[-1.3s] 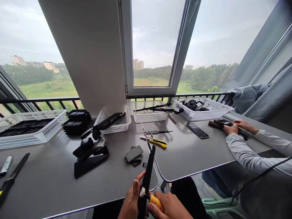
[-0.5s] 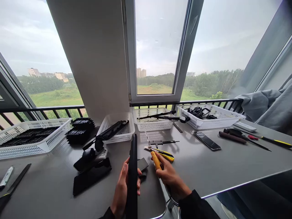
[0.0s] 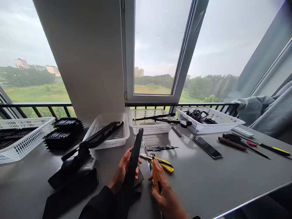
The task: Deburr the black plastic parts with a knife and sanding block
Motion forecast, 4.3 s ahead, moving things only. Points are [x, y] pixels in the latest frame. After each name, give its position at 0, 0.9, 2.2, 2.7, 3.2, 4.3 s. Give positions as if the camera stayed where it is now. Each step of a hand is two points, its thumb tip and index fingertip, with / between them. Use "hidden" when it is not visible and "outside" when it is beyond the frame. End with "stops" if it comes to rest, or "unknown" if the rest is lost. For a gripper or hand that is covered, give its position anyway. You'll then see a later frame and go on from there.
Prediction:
orange-yellow rotary tool: [156, 178] hidden [130, 190] stops
dark gray sanding pad: [139, 178] [139, 178] hidden [126, 204] [127, 190] [131, 157]
left hand: [133, 149]/[138, 148] [131, 150]/[137, 149] [125, 149]/[130, 147] [127, 152]/[129, 147] [125, 152]/[131, 146] [124, 154]/[135, 146]
right hand: [155, 189]/[152, 161] [151, 192]/[142, 170] unknown

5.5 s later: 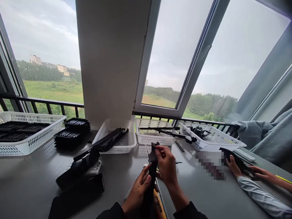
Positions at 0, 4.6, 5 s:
long black plastic trim part: [151, 181] [194, 135] [179, 133]
dark gray sanding pad: [155, 153] [143, 190] [143, 190]
left hand: [150, 175]/[152, 165] [126, 179]/[128, 176] [122, 178]/[124, 176]
right hand: [159, 148]/[157, 148] [162, 187]/[157, 182] [185, 142]/[186, 136]

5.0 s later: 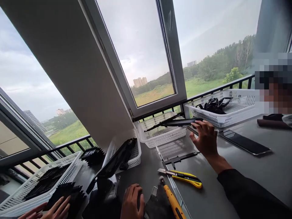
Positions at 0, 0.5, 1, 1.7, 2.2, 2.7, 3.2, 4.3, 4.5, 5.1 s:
long black plastic trim part: [179, 123] [180, 124] [175, 125] [181, 130] [163, 141] [145, 158] [152, 150] [146, 145] [147, 146] [152, 148]
black caliper: [181, 158] [181, 158] [181, 158] [181, 158] [181, 158] [181, 158] [181, 158] [173, 152] [170, 149] [165, 156]
left hand: [140, 193]/[143, 190] [150, 168]/[154, 172] [154, 174]/[155, 184] [154, 173]/[152, 185] [153, 170]/[154, 180] [148, 173]/[145, 157] [154, 162]/[150, 152] [146, 159]/[152, 154] [148, 159]/[154, 155] [152, 160]/[159, 162]
right hand: [191, 129]/[190, 122] [193, 129]/[194, 124] [194, 125]/[189, 127] [205, 121]/[193, 125] [168, 160]/[166, 154] [154, 198]/[148, 170] [158, 176]/[153, 158] [176, 155]/[175, 151] [171, 153]/[169, 151] [167, 159]/[163, 156]

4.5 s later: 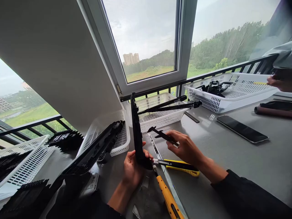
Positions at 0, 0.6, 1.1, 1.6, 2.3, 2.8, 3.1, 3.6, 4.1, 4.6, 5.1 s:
long black plastic trim part: [137, 134] [145, 137] [148, 141] [149, 142] [149, 144] stops
black caliper: [166, 137] [160, 145] [161, 148] [162, 146] [161, 148] [163, 150] [162, 149] [161, 137] stops
left hand: [137, 149]/[146, 144] [143, 152]/[151, 153] [146, 157]/[155, 153] [149, 162]/[157, 152] [151, 165]/[157, 154] [148, 163]/[156, 153] [148, 162]/[155, 153] [148, 162]/[155, 152] [146, 159]/[154, 153] [145, 160]/[155, 152] [144, 161]/[153, 155]
right hand: [167, 142]/[164, 140] [161, 149]/[157, 145] [164, 151]/[161, 145] [161, 153]/[160, 143] [164, 152]/[157, 135] [165, 150]/[161, 133] [165, 151]/[160, 137] [167, 141]/[166, 140] [167, 141]/[166, 137] [167, 139]/[170, 137] [167, 142]/[172, 138]

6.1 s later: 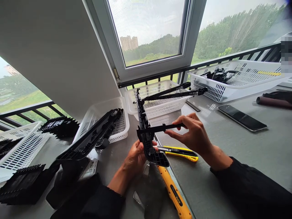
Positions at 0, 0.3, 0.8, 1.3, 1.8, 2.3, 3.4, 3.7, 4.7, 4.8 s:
long black plastic trim part: [145, 129] [145, 129] [146, 131] [154, 145] [152, 143] [152, 143] [153, 141] [153, 141] [148, 165] [149, 165]
black caliper: [161, 128] [160, 128] [162, 126] [168, 117] [168, 118] [167, 118] [165, 120] [167, 119] [163, 125] [162, 126]
left hand: [143, 143]/[150, 143] [143, 144]/[150, 143] [146, 146]/[152, 143] [149, 160]/[161, 142] [149, 158]/[159, 140] [150, 159]/[161, 138] [151, 159]/[161, 140] [150, 159]/[162, 141] [145, 142]/[160, 139] [149, 144]/[161, 141]
right hand: [166, 131]/[174, 128] [165, 130]/[174, 128] [166, 129]/[175, 126] [171, 121]/[179, 119] [171, 122]/[179, 119] [169, 122]/[178, 120] [169, 124]/[177, 121] [170, 125]/[179, 121] [165, 129]/[174, 125] [164, 131]/[173, 127]

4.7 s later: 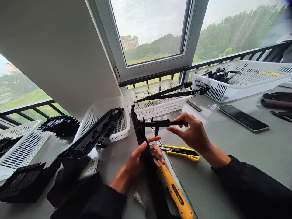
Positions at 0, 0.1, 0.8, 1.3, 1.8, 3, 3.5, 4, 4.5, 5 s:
black caliper: [164, 123] [164, 125] [162, 126] [162, 126] [162, 126] [166, 127] [172, 128] stops
yellow and black utility knife: [181, 152] [181, 152] [181, 152] [181, 152] [181, 152] [181, 152] [181, 153] [175, 149] [171, 144] [182, 154]
left hand: [146, 141]/[161, 138] [150, 143]/[162, 140] [160, 148]/[168, 151] [160, 148]/[167, 146] [160, 149]/[167, 147] [155, 149]/[161, 140] [151, 143]/[157, 135] [156, 148]/[158, 135] [156, 146]/[158, 139] [156, 146]/[158, 139]
right hand: [167, 128]/[175, 124] [166, 129]/[174, 126] [165, 128]/[173, 127] [165, 127]/[172, 127] [165, 127]/[174, 127] [168, 129]/[172, 128] [163, 148]/[168, 146] [166, 149]/[169, 148] [162, 145]/[163, 143] [169, 135]/[168, 135]

